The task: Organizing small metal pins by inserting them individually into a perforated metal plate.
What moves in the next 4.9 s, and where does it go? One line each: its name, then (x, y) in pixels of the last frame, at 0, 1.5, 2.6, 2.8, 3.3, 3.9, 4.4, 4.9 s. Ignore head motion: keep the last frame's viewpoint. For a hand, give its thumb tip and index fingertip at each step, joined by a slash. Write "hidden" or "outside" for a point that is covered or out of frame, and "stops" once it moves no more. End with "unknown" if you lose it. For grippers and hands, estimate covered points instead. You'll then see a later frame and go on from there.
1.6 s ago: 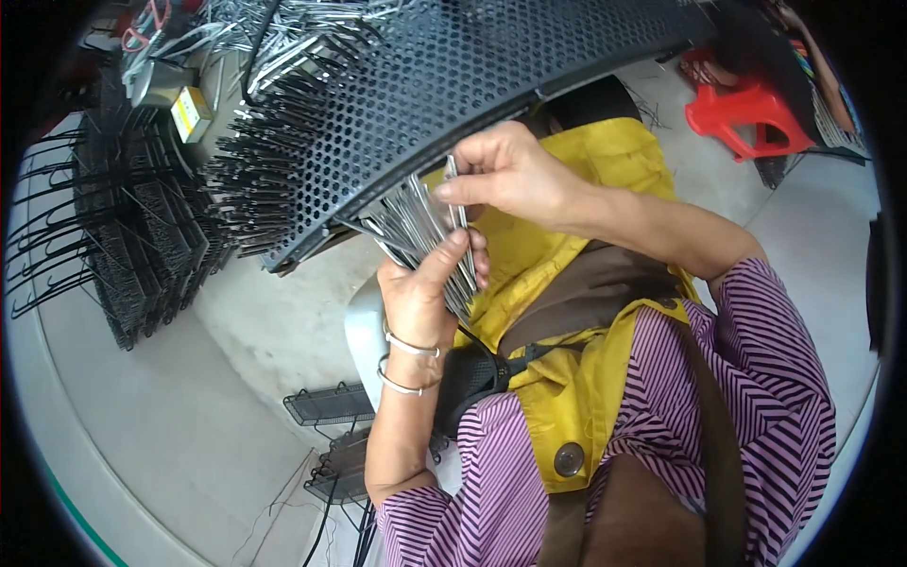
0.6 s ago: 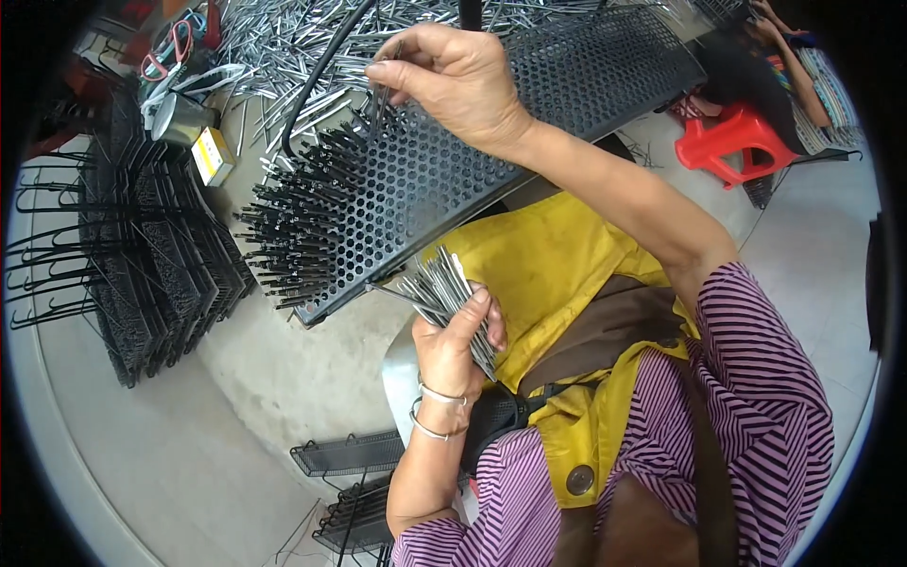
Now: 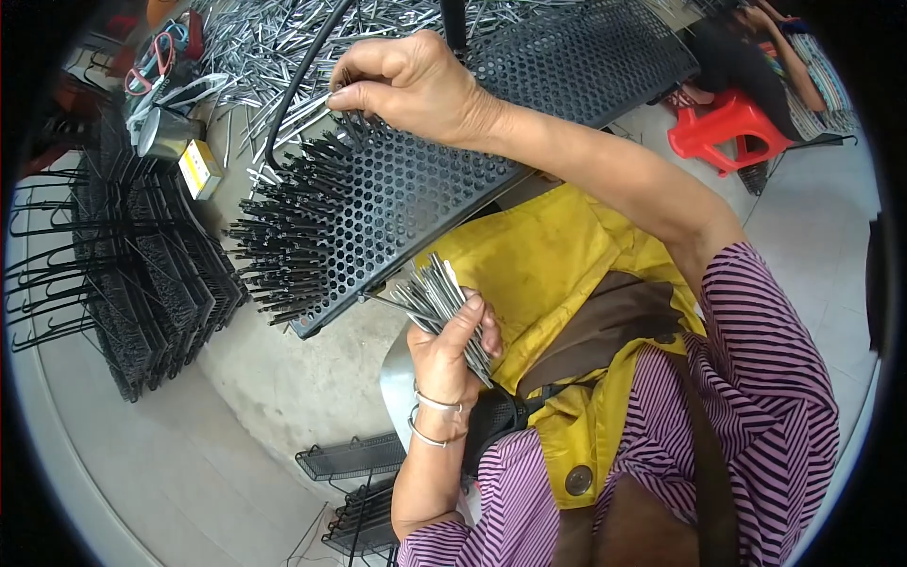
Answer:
small bunch of metal pins: hidden (450, 288) (371, 108) (359, 117) (360, 119) (351, 127) hidden hidden
right hand: (333, 105)/(336, 94) (435, 279)/(444, 255) (368, 97)/(362, 71) (359, 102)/(352, 78) (361, 103)/(351, 82) (348, 128)/(343, 113) (341, 136)/(344, 132) (365, 156)/(362, 150)

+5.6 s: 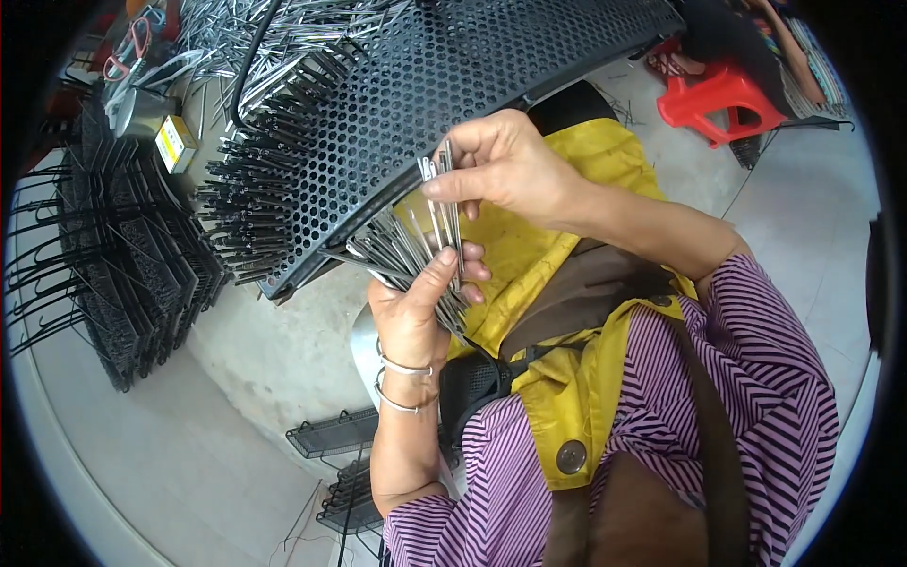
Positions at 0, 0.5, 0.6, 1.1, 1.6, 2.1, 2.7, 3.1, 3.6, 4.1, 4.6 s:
small bunch of metal pins: (448, 207) (449, 211) (448, 192) (370, 62) (337, 57) (335, 64) (345, 66) (294, 107) (286, 103) (277, 89) (279, 109)
single flat-tipped metal pin: (431, 203) (413, 206) (397, 210) stops
left hand: (451, 253)/(449, 235) (440, 248)/(439, 234) (429, 247)/(431, 235) stops
right hand: (429, 192)/(429, 188) (432, 195)/(430, 192) (430, 162)/(428, 163) (363, 38)/(367, 38) (322, 47)/(329, 46) (314, 62)/(321, 53) (328, 59)/(336, 58) (286, 99)/(307, 84) (298, 94)/(300, 91) (284, 95)/(294, 90) (284, 106)/(279, 100)

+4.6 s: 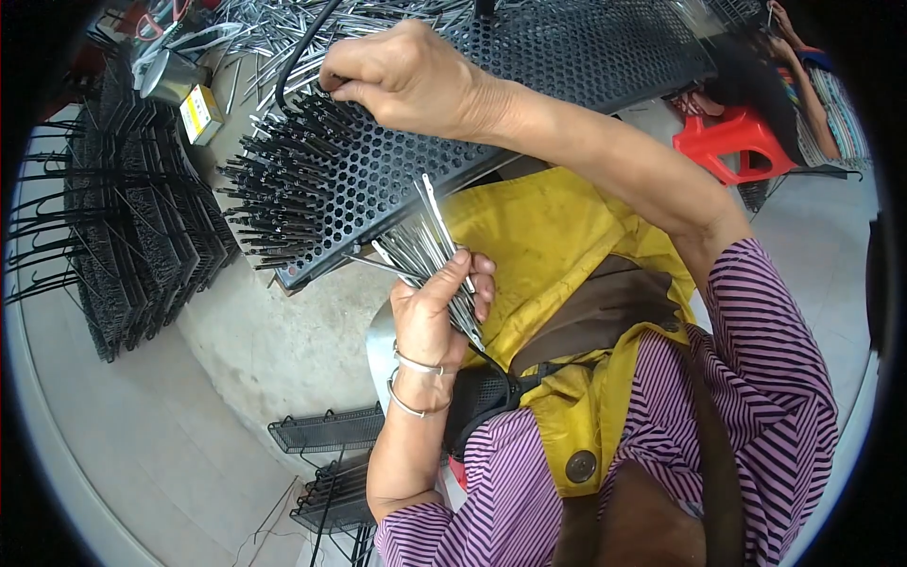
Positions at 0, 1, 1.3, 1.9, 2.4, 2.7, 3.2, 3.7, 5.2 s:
small bunch of metal pins: (332, 94) (343, 68) (348, 65) (354, 62) (360, 59) hidden hidden hidden hidden
right hand: (338, 91)/(334, 84) (340, 79)/(341, 66) (345, 76)/(349, 68) (338, 82)/(328, 81) (358, 68)/(370, 62) (339, 78)/(343, 76) (340, 88)/(325, 70) (353, 85)/(339, 66) (366, 107)/(381, 97)

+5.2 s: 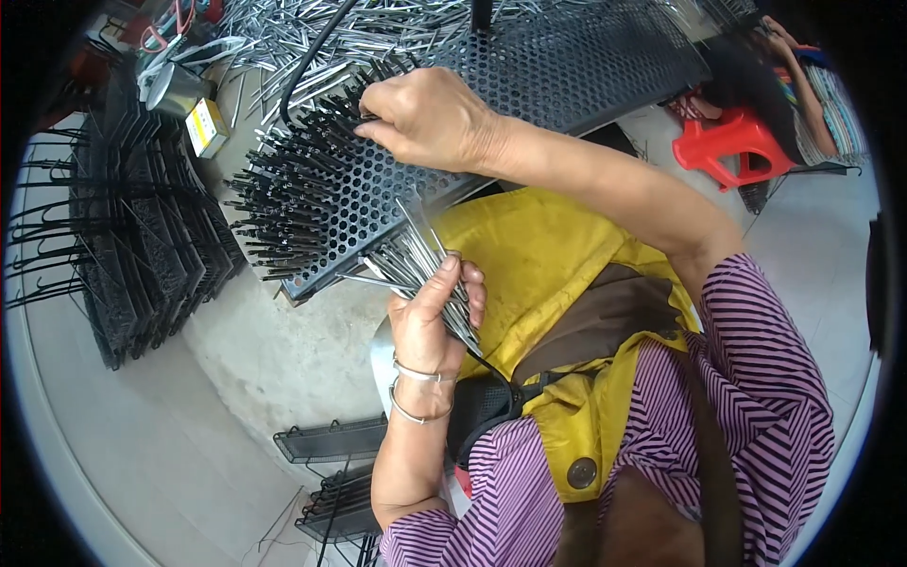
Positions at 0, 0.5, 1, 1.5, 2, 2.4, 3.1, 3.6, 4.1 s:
single flat-tipped metal pin: (431, 230) (433, 222) (431, 219) (416, 222) (420, 220) (424, 220) (429, 226) (385, 97) hidden
right hand: (367, 125)/(382, 114) (368, 124)/(384, 122) (374, 93)/(386, 88) (390, 21)/(387, 39) (427, 47)/(440, 56) (355, 107)/(382, 92) (394, 175)/(403, 161) (399, 34)/(412, 33) (372, 113)/(366, 108)

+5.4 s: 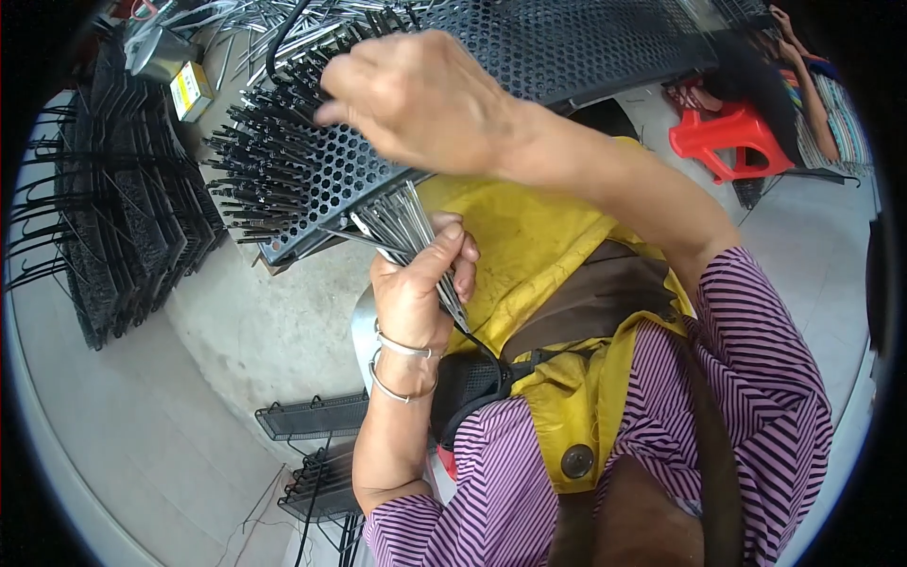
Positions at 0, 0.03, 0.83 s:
single thin metal pin: (354, 238) (354, 237) (328, 91)
left hand: (454, 231)/(454, 224) (456, 231)/(456, 225) (430, 233)/(436, 205)
right hand: (341, 120)/(352, 100) (339, 147)/(353, 123) (329, 54)/(336, 40)

